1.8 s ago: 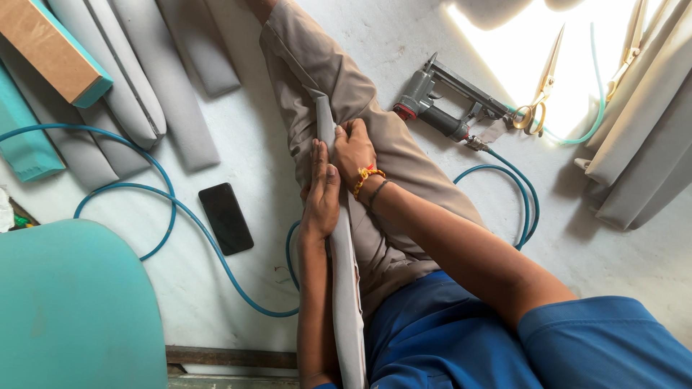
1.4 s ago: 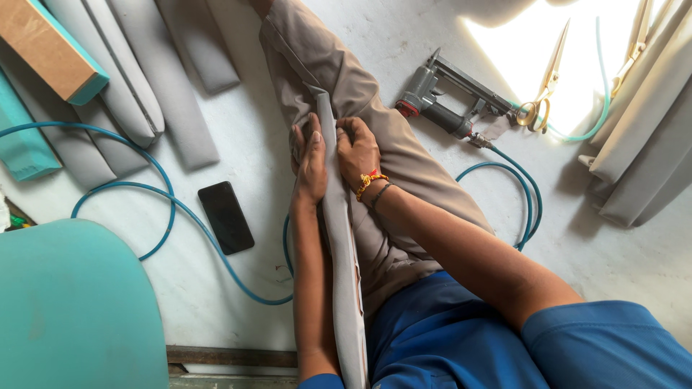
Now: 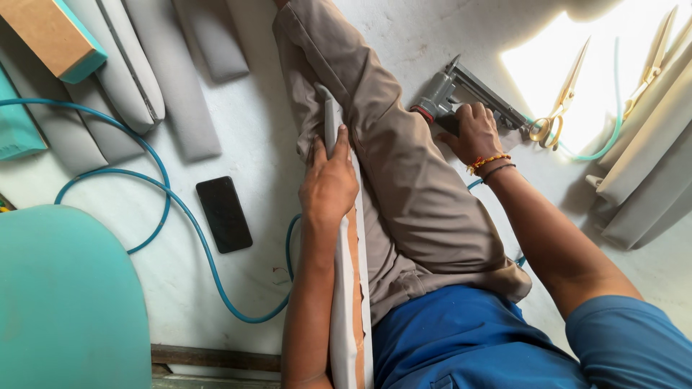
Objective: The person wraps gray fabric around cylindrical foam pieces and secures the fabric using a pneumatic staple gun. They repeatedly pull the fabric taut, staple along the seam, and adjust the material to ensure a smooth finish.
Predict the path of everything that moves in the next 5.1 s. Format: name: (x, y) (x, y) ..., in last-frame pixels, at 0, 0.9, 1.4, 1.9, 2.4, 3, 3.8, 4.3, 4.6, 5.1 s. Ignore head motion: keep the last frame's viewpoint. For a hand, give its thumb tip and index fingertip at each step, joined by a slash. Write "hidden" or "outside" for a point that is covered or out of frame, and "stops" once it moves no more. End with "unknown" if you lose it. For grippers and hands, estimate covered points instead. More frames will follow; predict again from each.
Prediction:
gray fabric-wrapped padded strip: (348, 249) (344, 240) (345, 242) (335, 227) (335, 230) (330, 262) (374, 147) (402, 165) (380, 161) (371, 154)
gray and red pneumatic staple gun: (463, 103) (370, 109) (368, 105) (470, 75) (471, 111) (491, 107) stops
left hand: (348, 158)/(340, 124) (334, 160)/(332, 134) (336, 162)/(333, 135) (332, 150)/(331, 118) (336, 160)/(295, 128) (343, 240)/(311, 189) (406, 234)/(333, 147) (379, 177)/(362, 115) (326, 99)/(352, 66) (328, 90)/(361, 67)
right hand: (440, 138)/(459, 115) (391, 132)/(390, 116) (392, 123)/(387, 105) (460, 104)/(472, 72) (448, 138)/(459, 112) (352, 220)/(341, 195) (415, 166)/(399, 119) outside outside outside/(334, 3)

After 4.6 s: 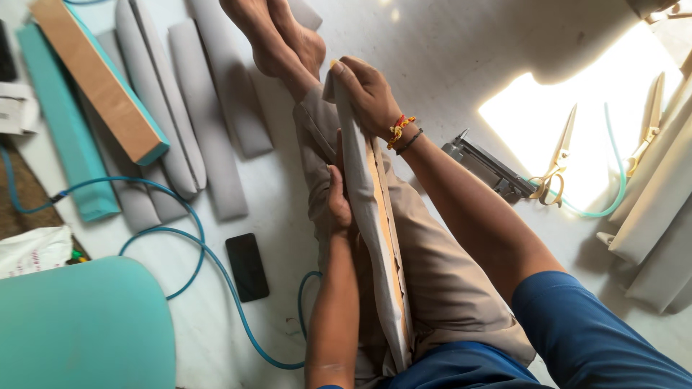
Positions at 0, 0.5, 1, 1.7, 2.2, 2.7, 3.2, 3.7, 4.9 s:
gray fabric-wrapped padded strip: (374, 211) (366, 205) (375, 198) (381, 204) (381, 189) (383, 195) (386, 195) (386, 198) (395, 208)
gray and red pneumatic staple gun: (483, 168) (483, 168) (483, 168) (483, 168) (456, 175) (474, 163) (416, 116) (459, 95) (434, 164)
left hand: (329, 163)/(351, 138) (332, 157)/(360, 138) (342, 166)/(343, 132) (381, 160)/(364, 125) (383, 159)/(373, 125) (381, 159)/(373, 127) (384, 157)/(378, 128) (385, 160)/(377, 129) (375, 152)/(393, 127)
right hand: (337, 64)/(335, 85) (332, 78)/(334, 97) (333, 80)/(341, 100) (346, 79)/(350, 95) (450, 132)/(461, 130) (469, 186)/(479, 166) (435, 144)/(435, 126) (468, 122)/(465, 91) (415, 49)/(394, 65)

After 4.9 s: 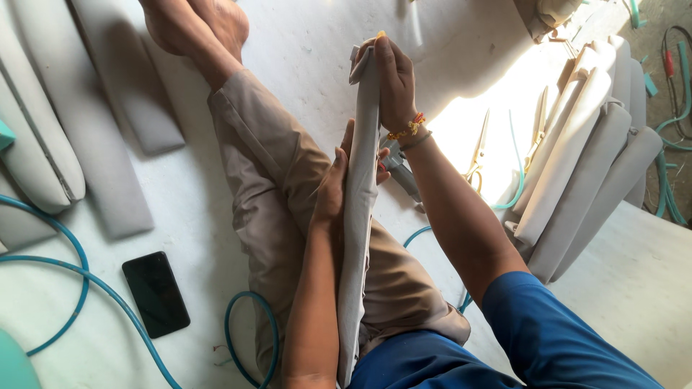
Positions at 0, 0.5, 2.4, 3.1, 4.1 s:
gray fabric-wrapped padded strip: (360, 211) (361, 209) (367, 207) (363, 170) (369, 203)
left hand: (339, 151)/(353, 124) (350, 161)/(349, 128) (360, 181)/(352, 139) (15, 192)/(31, 185) outside
right hand: (385, 42)/(359, 57) (375, 46)/(353, 67) (399, 147)/(409, 142) (349, 119)/(348, 118) (143, 64)/(149, 48)

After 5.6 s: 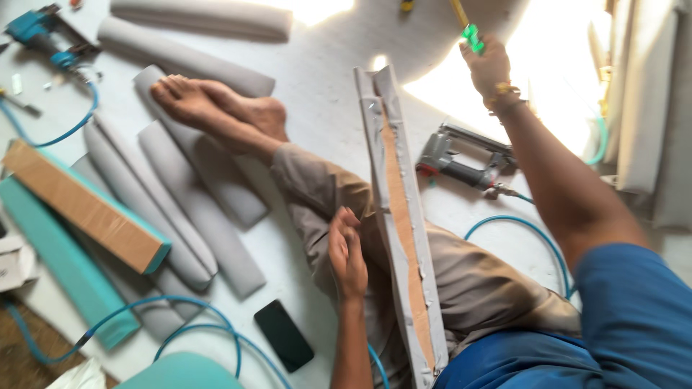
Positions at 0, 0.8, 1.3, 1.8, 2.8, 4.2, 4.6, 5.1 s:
gray fabric-wrapped padded strip: (403, 221) (372, 209) (362, 220) (354, 217) (359, 212) (378, 228) (372, 231) (373, 231)
gray and red pneumatic staple gun: (463, 159) (463, 159) (463, 159) (463, 159) (463, 159) (445, 138) (416, 151) (410, 154)
green-handled screwdriver: (468, 30) (443, 78) (443, 78) hidden hidden hidden hidden hidden
left hand: (352, 227)/(347, 203) (391, 271)/(359, 231) (358, 260)/(337, 226) (319, 210)/(324, 175) (353, 201)/(327, 171) (366, 198)/(349, 156) (362, 202)/(357, 163) (365, 202)/(365, 163)
right hand: (460, 43)/(468, 42) (403, 141)/(413, 110) (322, 144)/(329, 98) (307, 113)/(301, 100) (307, 113)/(303, 110) (442, 161)/(452, 140) (439, 175)/(423, 153) (431, 175)/(422, 158)

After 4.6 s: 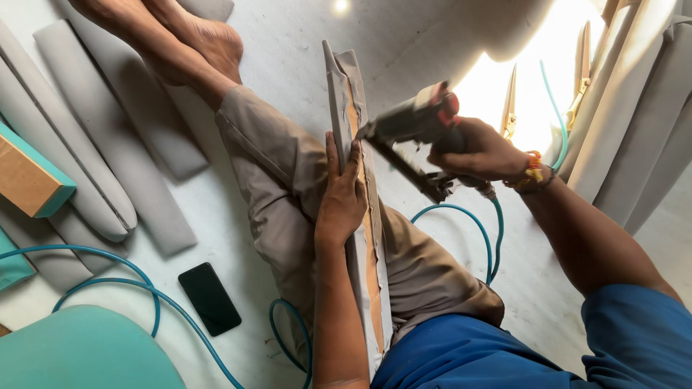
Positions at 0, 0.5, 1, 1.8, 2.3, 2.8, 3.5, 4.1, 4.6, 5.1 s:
gray fabric-wrapped padded strip: (362, 211) (363, 211) (365, 205) (356, 208) (366, 210) (358, 197) (363, 195) (364, 185) (366, 191) (372, 195)
gray and red pneumatic staple gun: (419, 135) (412, 138) (511, 102) (416, 94) (408, 104) (408, 104) (408, 104) (399, 115) (417, 116) (422, 153)
left hand: (355, 181)/(358, 137) (358, 180)/(365, 139) (360, 165)/(325, 130) (341, 175)/(311, 154) (361, 180)/(340, 150) (327, 187)/(328, 147) (362, 185)/(341, 148) (365, 183)/(349, 142) stops
right hand: (442, 162)/(428, 138) (432, 161)/(424, 144) (500, 128)/(515, 96) (414, 128)/(414, 104) (326, 73)/(326, 46) (316, 73)/(309, 54) (319, 75)/(314, 59) (393, 118)/(403, 109) (430, 136)/(432, 117) (443, 178)/(431, 160)

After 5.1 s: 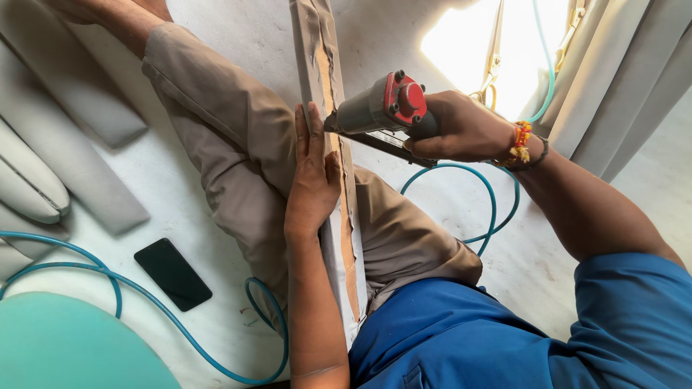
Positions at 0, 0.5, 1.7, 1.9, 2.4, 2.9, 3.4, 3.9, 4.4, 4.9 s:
gray fabric-wrapped padded strip: (335, 168) (333, 167) (313, 176) (308, 173) (306, 164) (311, 163) (316, 168) (317, 172) (318, 171) (321, 177)
gray and red pneumatic staple gun: (391, 119) (392, 137) (402, 98) (402, 98) (402, 98) (402, 98) (393, 103) (405, 113) (377, 153) (397, 109)
left hand: (333, 153)/(310, 104) (334, 155)/(307, 104) (327, 217)/(284, 156) (327, 221)/(279, 159) (323, 209)/(283, 161) (326, 195)/(298, 153) (327, 199)/(315, 151) (324, 201)/(319, 157) (328, 202)/(325, 156) (342, 218)/(284, 178)
right hand: (415, 149)/(402, 126) (415, 168)/(406, 153) (271, 65)/(277, 17) (263, 70)/(265, 25) (256, 66)/(255, 33) (263, 73)/(268, 33) (379, 124)/(395, 103) (418, 142)/(413, 107) (407, 181)/(402, 165) (389, 139)/(397, 116)

